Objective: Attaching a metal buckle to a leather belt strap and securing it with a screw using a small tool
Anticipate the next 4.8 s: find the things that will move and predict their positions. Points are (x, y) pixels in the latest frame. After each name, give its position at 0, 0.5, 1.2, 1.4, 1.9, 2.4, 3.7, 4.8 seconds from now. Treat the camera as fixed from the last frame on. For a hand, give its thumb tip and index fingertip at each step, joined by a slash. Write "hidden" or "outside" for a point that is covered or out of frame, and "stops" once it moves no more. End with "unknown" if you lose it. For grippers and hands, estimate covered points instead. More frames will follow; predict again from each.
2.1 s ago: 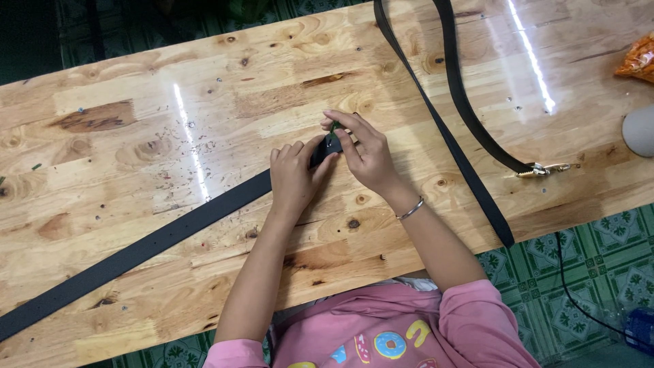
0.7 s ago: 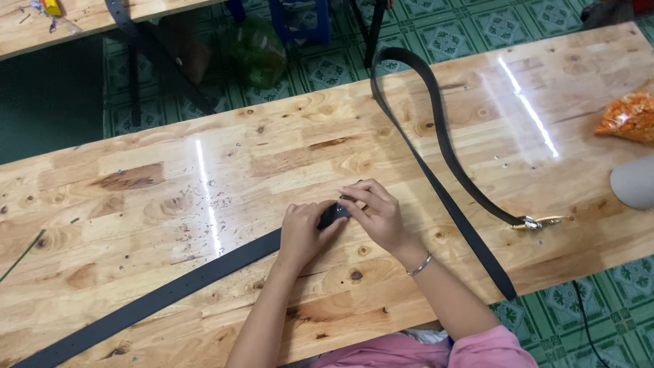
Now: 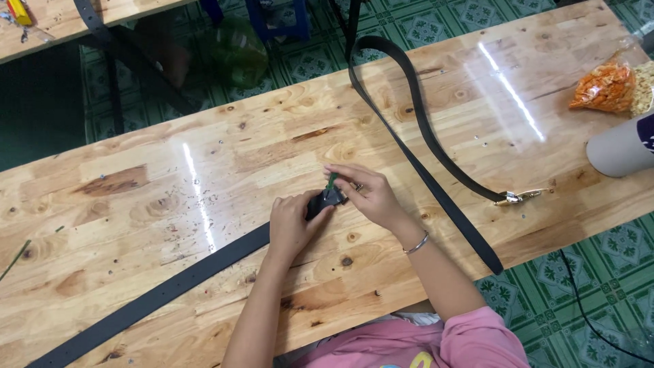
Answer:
small green screwdriver: (330, 183) (339, 183) (331, 184) (334, 184) (327, 189) (332, 185) (340, 185) (346, 174)
black leather belt with dark metal buckle: (189, 278) (219, 261) (216, 263) (214, 263) (197, 274) (201, 272) (164, 293) (171, 290)
right hand: (334, 180)/(324, 168) (333, 185)/(330, 172) (333, 184)/(319, 168) (329, 186)/(320, 171) (333, 188)/(311, 174) (332, 184)/(314, 169) (324, 187)/(325, 176) (335, 181)/(341, 154)

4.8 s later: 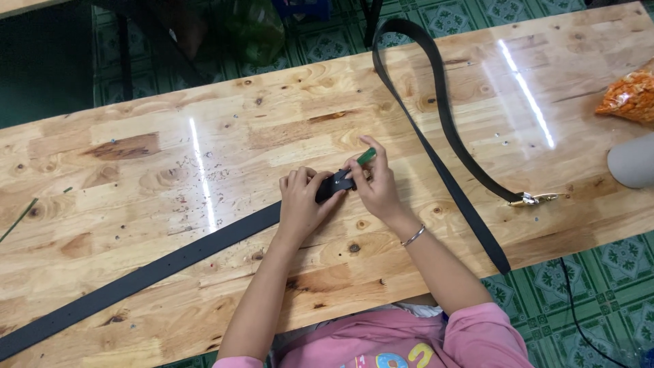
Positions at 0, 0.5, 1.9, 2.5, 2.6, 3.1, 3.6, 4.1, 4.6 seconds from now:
small green screwdriver: (364, 158) (366, 158) (346, 164) (343, 166) (343, 166) (346, 163) (344, 164) (355, 164) (360, 171)
black leather belt with dark metal buckle: (179, 259) (175, 260) (180, 258) (185, 255) (186, 256) (188, 253) (185, 255) (196, 260) (212, 259)
left hand: (342, 194)/(329, 177) (343, 194)/(330, 177) (342, 194)/(332, 176) (342, 194)/(332, 176) (343, 193)/(333, 176) (342, 194)/(332, 176) (345, 194)/(334, 173) (350, 183)/(352, 161) (351, 178)/(360, 161)
right hand: (352, 164)/(360, 138) (355, 163)/(362, 136) (342, 164)/(342, 150) (344, 163)/(335, 148) (338, 166)/(333, 151) (347, 165)/(341, 148) (344, 165)/(337, 151) (347, 167)/(364, 137) (345, 172)/(346, 158)

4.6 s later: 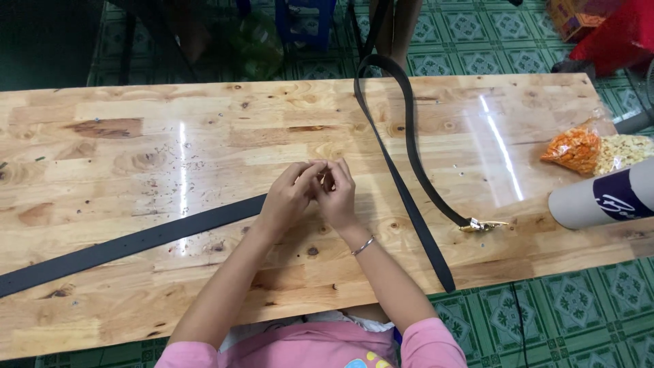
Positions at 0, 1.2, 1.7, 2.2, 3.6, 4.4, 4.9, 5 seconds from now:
small green screwdriver: (324, 174) (307, 170) (304, 168) (305, 167) (313, 166) (303, 173) (316, 169) (311, 171)
black leather belt with dark metal buckle: (169, 232) (161, 232) (163, 227) (168, 227) (166, 230) (156, 231) stops
left hand: (315, 179)/(324, 163) (310, 171)/(314, 154) (307, 172)/(308, 152) (305, 179)/(296, 148) (320, 204)/(309, 179) (289, 209)/(285, 185) (300, 205)/(293, 187) (302, 204)/(293, 187)
right hand: (311, 174)/(313, 160) (317, 173)/(300, 165) (314, 193)/(304, 162) (309, 174)/(302, 155) (317, 165)/(310, 151) (303, 174)/(297, 164) (312, 172)/(321, 158) (312, 173)/(315, 160)

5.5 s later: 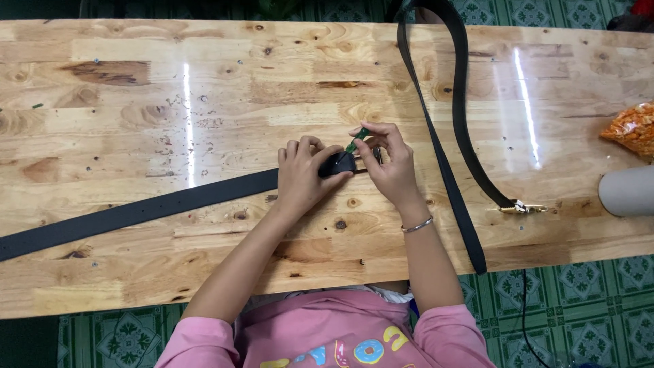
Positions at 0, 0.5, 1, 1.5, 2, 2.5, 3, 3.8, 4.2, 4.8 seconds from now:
left hand: (347, 178)/(339, 151) (348, 180)/(343, 154) (350, 179)/(344, 152) (350, 181)/(342, 149) (351, 179)/(341, 151) (352, 183)/(339, 143) (334, 176)/(328, 155) (334, 177)/(324, 139) (335, 176)/(323, 137) (334, 176)/(333, 154)
right hand: (358, 141)/(363, 125) (343, 153)/(345, 138) (346, 152)/(343, 135) (344, 153)/(346, 133) (354, 142)/(349, 127) (348, 148)/(348, 134) (349, 146)/(349, 131) (349, 144)/(347, 127) (351, 142)/(346, 122) (349, 143)/(342, 120)

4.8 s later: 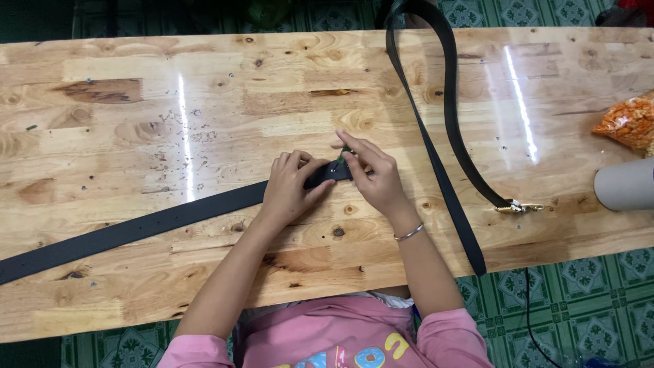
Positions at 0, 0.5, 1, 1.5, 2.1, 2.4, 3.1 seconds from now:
black leather belt with dark metal buckle: (177, 216) (174, 218) (168, 219) (164, 222) stops
right hand: (342, 152)/(334, 131) (335, 161)/(332, 142) (330, 166)/(323, 155) (337, 160)/(336, 146) (338, 159)/(339, 149) (343, 155)/(333, 135) (341, 155)/(338, 146)

